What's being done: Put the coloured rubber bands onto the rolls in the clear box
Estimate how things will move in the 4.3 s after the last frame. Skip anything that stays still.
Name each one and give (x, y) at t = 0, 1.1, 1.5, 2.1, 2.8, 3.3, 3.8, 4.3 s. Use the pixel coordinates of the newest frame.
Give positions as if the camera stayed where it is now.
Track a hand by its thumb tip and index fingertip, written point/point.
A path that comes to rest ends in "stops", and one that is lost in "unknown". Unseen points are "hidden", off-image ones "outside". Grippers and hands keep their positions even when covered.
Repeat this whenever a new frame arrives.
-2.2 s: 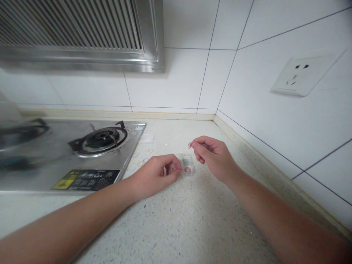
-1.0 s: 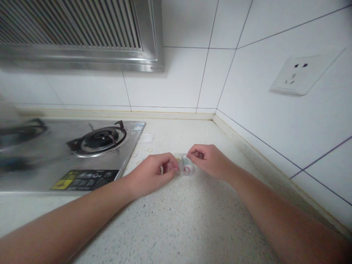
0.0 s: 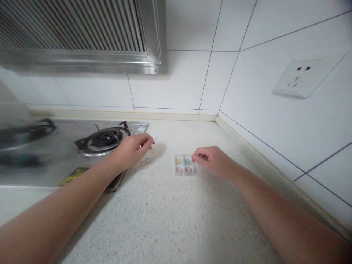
pale pink rubber band: hidden hidden hidden hidden hidden hidden (142, 151) (153, 154)
left hand: (154, 142)/(153, 147) (139, 150)/(140, 150) (137, 151)/(138, 152) (137, 151)/(138, 153) (137, 152)/(137, 154) (137, 152)/(136, 152) (142, 152)/(140, 151) (153, 155)/(153, 155)

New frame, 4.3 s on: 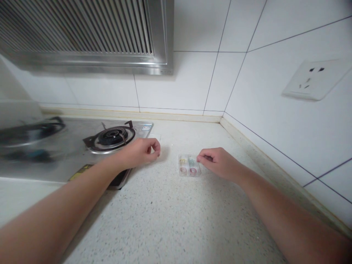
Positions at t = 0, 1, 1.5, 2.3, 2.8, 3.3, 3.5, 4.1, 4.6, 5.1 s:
pale pink rubber band: (158, 154) (183, 165) (185, 163) (186, 161) (184, 160) (182, 161) (181, 161) (181, 162) (182, 160) (184, 159)
left hand: (158, 155)/(158, 154) (183, 162)/(181, 164) (183, 163)/(182, 164) (185, 162)/(182, 165) (183, 159)/(180, 164) (183, 159)/(182, 163) (183, 160)/(182, 164) (185, 160)/(182, 164) (184, 159)/(181, 163) (183, 157)/(181, 163)
right hand: (198, 158)/(201, 165) (187, 169)/(187, 170) (189, 165)/(189, 168) (190, 164)/(191, 166) (191, 161)/(191, 165) (193, 158)/(193, 163) (194, 159)/(194, 162) (194, 158)/(194, 162) (193, 161)/(193, 165) (193, 163)/(193, 166)

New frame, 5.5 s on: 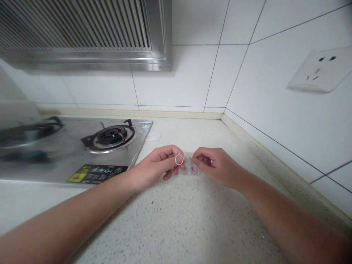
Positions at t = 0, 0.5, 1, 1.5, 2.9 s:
pale pink rubber band: (179, 160) (180, 159) (185, 165) (184, 167) (185, 169)
left hand: (185, 158)/(182, 164) (184, 157)/(180, 163) (182, 165)/(183, 167) (182, 164)/(183, 165) (156, 148)/(154, 150)

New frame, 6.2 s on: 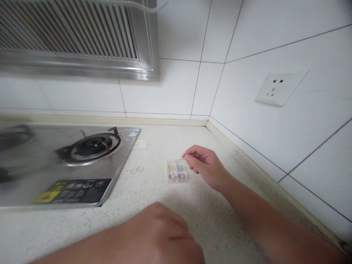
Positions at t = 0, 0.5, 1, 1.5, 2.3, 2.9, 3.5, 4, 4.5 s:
yellow rubber band: (183, 157) (188, 152) (192, 155) (189, 160) (190, 153) (188, 159) (172, 164) (171, 167) (171, 167)
right hand: (183, 157)/(183, 160) (187, 153)/(186, 156) (189, 153)/(186, 156) (186, 159)/(186, 158) (187, 155)/(189, 157) (186, 159)/(187, 157) (175, 162)/(174, 164) (180, 156)/(181, 162) (185, 156)/(183, 160)

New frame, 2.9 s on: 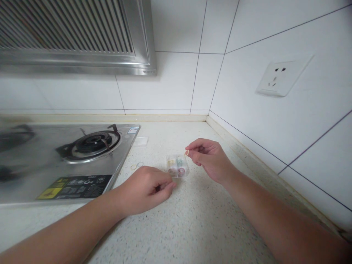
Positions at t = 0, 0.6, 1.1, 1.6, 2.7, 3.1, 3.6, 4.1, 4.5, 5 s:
yellow rubber band: (187, 153) (172, 159) (171, 162) (171, 162) (171, 162) (171, 162) hidden hidden hidden hidden
pale blue rubber band: (140, 164) (140, 164) (140, 164) hidden (150, 158) (160, 149) (175, 160) (173, 157) (179, 151) (180, 150)
left hand: (173, 186)/(163, 194) (182, 201)/(171, 206) (176, 192)/(165, 198) (143, 156)/(142, 156) (152, 162)/(151, 163) (161, 148)/(157, 154) (174, 157)/(173, 164) (173, 155)/(171, 162) (172, 154)/(170, 161) (174, 157)/(174, 165)
right hand: (186, 153)/(186, 151) (175, 157)/(175, 159) (180, 151)/(181, 156) (185, 150)/(183, 155) (186, 151)/(185, 156) (184, 151)/(182, 155) (176, 159)/(172, 160) (176, 157)/(176, 157) (179, 151)/(177, 152) (179, 150)/(177, 150)

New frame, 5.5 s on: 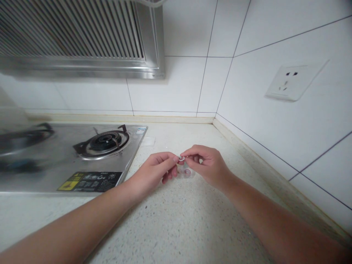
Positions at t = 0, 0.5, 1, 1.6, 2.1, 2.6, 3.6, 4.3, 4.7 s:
left hand: (181, 157)/(179, 169) (181, 159)/(177, 166) (179, 159)/(177, 164) (178, 156)/(178, 168) (179, 159)/(180, 168) (180, 160)/(178, 171) (178, 156)/(175, 174) (179, 159)/(177, 163) (179, 156)/(175, 162)
right hand: (184, 158)/(181, 157) (186, 157)/(183, 156) (184, 161)/(183, 160) (184, 162)/(183, 160) (185, 162)/(183, 160) (182, 168)/(179, 158) (183, 166)/(180, 162) (184, 158)/(182, 160) (184, 159)/(184, 162)

